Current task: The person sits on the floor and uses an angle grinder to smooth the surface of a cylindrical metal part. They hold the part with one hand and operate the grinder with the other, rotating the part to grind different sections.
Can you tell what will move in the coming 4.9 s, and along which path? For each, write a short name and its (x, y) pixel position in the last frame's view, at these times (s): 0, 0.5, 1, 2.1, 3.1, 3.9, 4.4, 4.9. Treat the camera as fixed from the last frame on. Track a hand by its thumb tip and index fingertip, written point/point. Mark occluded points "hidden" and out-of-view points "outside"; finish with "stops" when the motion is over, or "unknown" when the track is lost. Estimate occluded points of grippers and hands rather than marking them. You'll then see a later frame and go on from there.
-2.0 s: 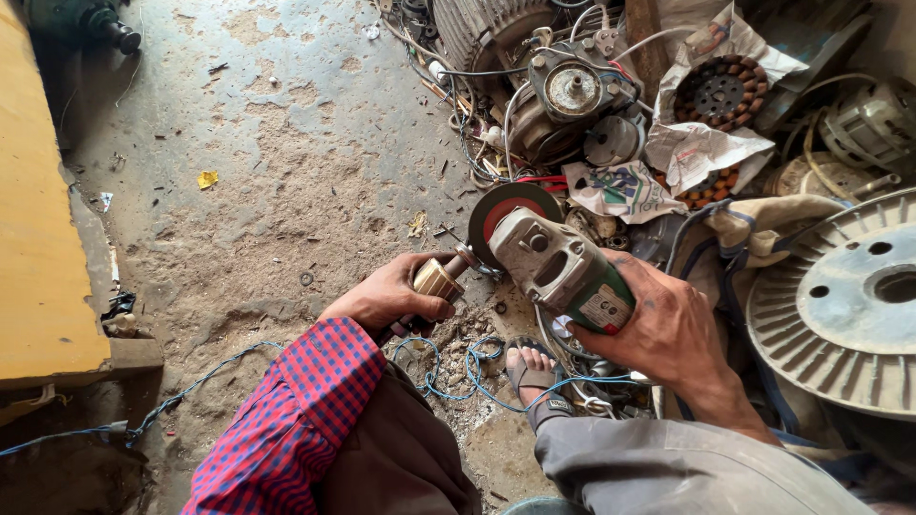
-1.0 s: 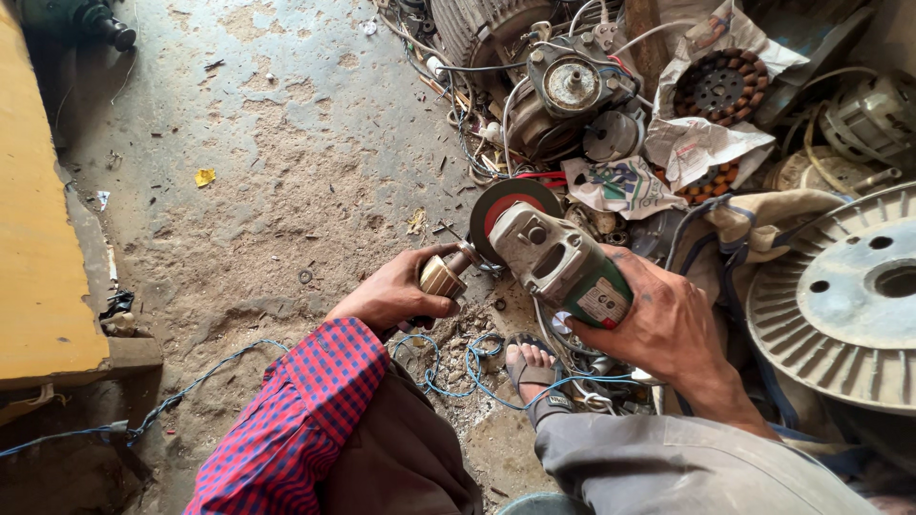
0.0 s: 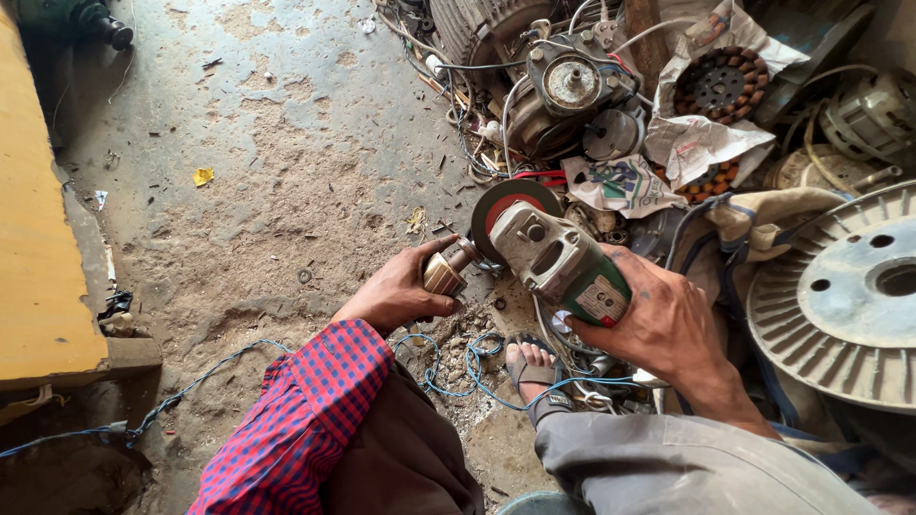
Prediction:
left hand: (453, 311)/(459, 238) (456, 311)/(460, 238) (451, 310)/(459, 237) (453, 313)/(451, 232) (448, 312)/(447, 226) (446, 306)/(443, 219) (446, 299)/(448, 218) (442, 294)/(449, 215)

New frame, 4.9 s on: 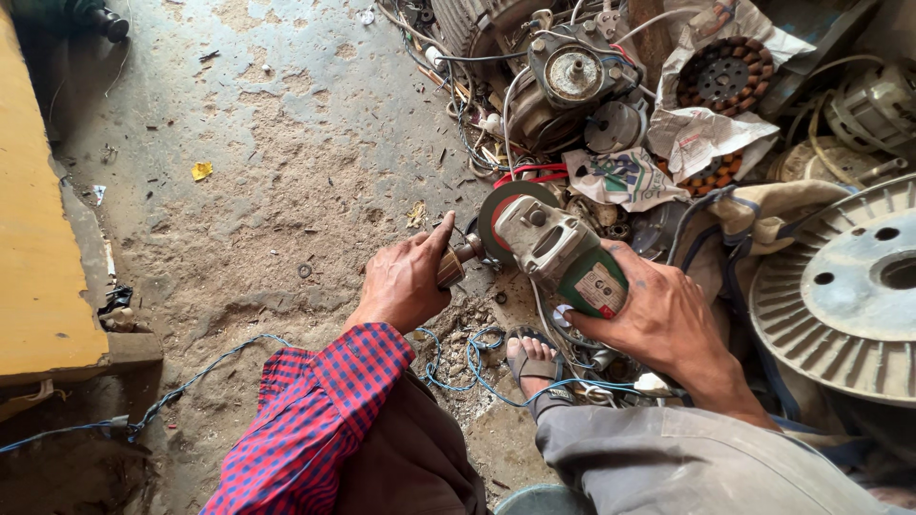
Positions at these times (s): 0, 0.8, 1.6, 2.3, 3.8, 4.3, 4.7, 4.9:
green and silver angle grinder: (555, 252) (558, 251) (557, 252) (562, 252) (561, 271) (550, 278) (542, 284) (541, 286)
cylindrical metal rotor with shaft: (448, 267) (450, 266) (449, 264) (446, 264) (421, 277) (427, 282) (437, 286) (438, 288)
left hand: (443, 289)/(450, 210) (442, 287)/(450, 205) (443, 288)/(444, 207) (454, 298)/(445, 220) (434, 306)/(426, 248) (456, 313)/(455, 267) stops
right hand: (568, 318)/(593, 244) (565, 317)/(598, 246) (568, 319)/(597, 246) (568, 319)/(598, 242) (568, 347)/(579, 288) (558, 344)/(574, 271) (555, 346)/(567, 274) (553, 345)/(565, 273)

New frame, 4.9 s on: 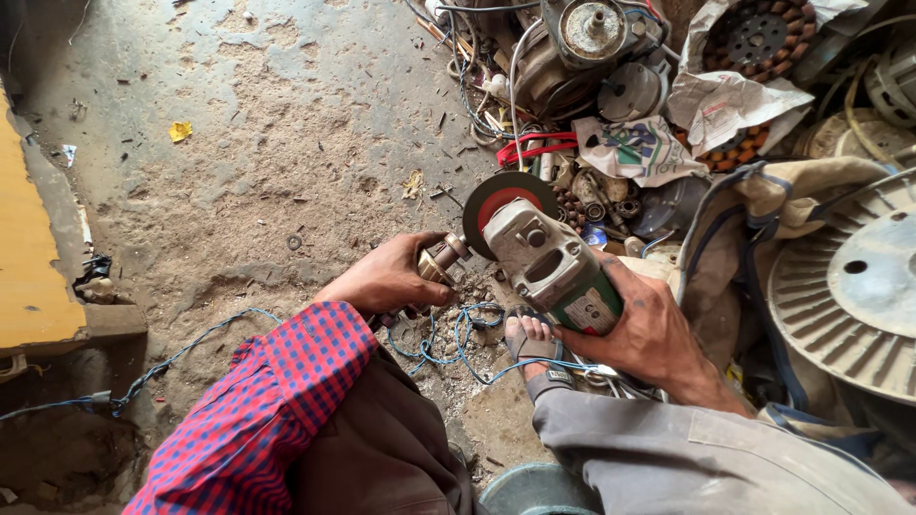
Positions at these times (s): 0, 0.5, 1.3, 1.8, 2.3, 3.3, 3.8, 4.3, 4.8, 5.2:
left hand: (451, 298)/(450, 238) (455, 299)/(457, 241) (452, 301)/(451, 254) (455, 301)/(449, 263) (457, 301)/(447, 263) (451, 304)/(440, 253) (452, 303)/(438, 253) (450, 300)/(438, 251) (449, 301)/(437, 251) (446, 291)/(437, 226)

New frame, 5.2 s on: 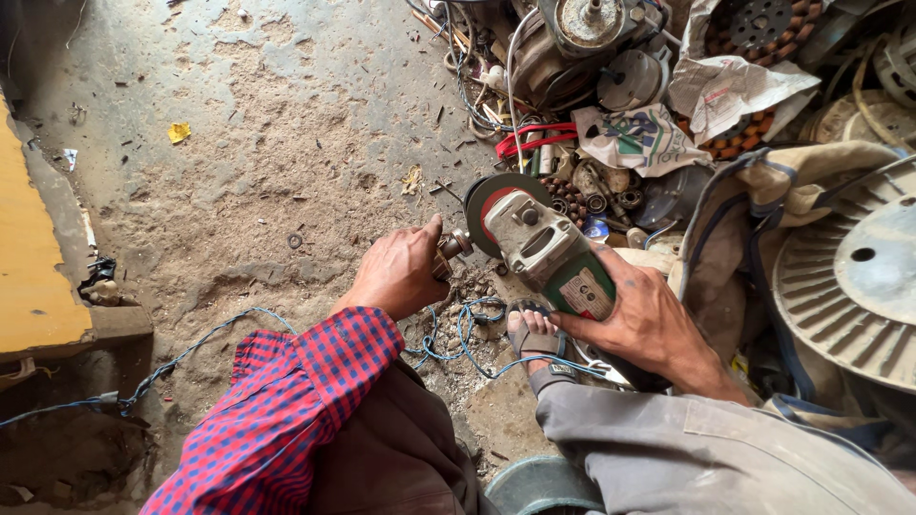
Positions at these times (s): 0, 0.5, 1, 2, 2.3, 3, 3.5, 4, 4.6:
green and silver angle grinder: (544, 249) (542, 247) (540, 250) (541, 247) (539, 246) (552, 237) (565, 243) (558, 247) (550, 253)
cylindrical metal rotor with shaft: (441, 259) (441, 259) (440, 258) (440, 253) (438, 252) (439, 245) (428, 247) (422, 244) (424, 253)
left hand: (445, 286)/(435, 220) (440, 284)/(435, 219) (440, 283)/(433, 214) (433, 267)/(435, 204) (429, 259)/(438, 208) (428, 265)/(425, 192) (451, 276)/(436, 213) (442, 276)/(440, 216) (439, 285)/(446, 223)
right hand: (554, 320)/(570, 248) (554, 319)/(567, 250) (554, 321)/(567, 254) (553, 317)/(567, 250) (553, 314)/(570, 253) (557, 307)/(579, 241) (568, 320)/(594, 253) (562, 316)/(584, 251) (552, 322)/(573, 241)

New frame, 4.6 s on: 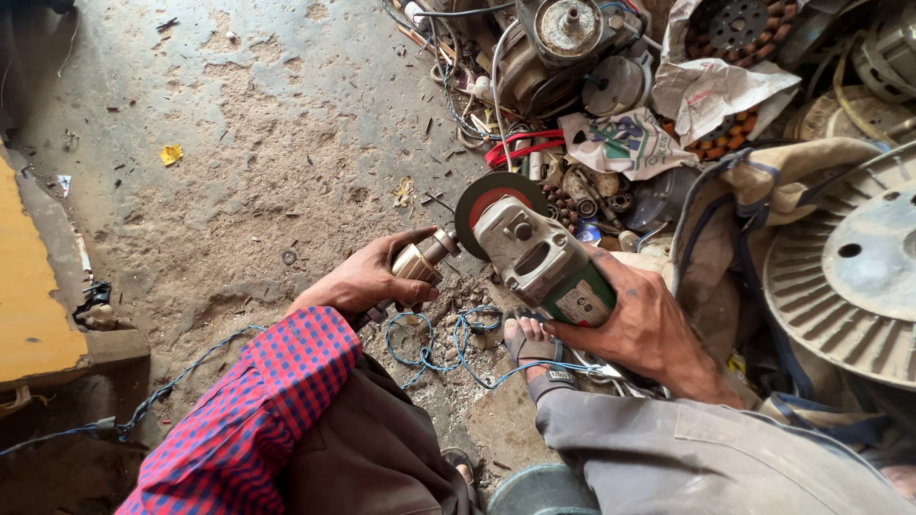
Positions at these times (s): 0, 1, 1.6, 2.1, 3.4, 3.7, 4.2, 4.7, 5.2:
left hand: (432, 297)/(437, 234) (434, 300)/(437, 235) (437, 302)/(433, 230) (441, 302)/(435, 221) (440, 300)/(431, 217) (441, 301)/(432, 216) (440, 299)/(431, 211) stops

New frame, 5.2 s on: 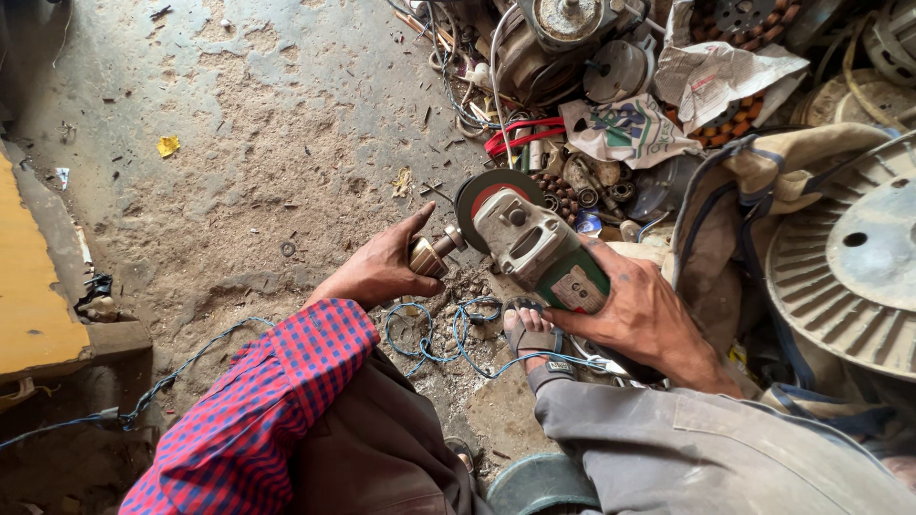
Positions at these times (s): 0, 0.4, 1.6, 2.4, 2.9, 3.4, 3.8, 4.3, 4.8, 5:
left hand: (437, 288)/(428, 198) (439, 289)/(430, 196) (431, 286)/(439, 212) (432, 287)/(438, 211) (436, 286)/(426, 189) (437, 287)/(425, 180) stops

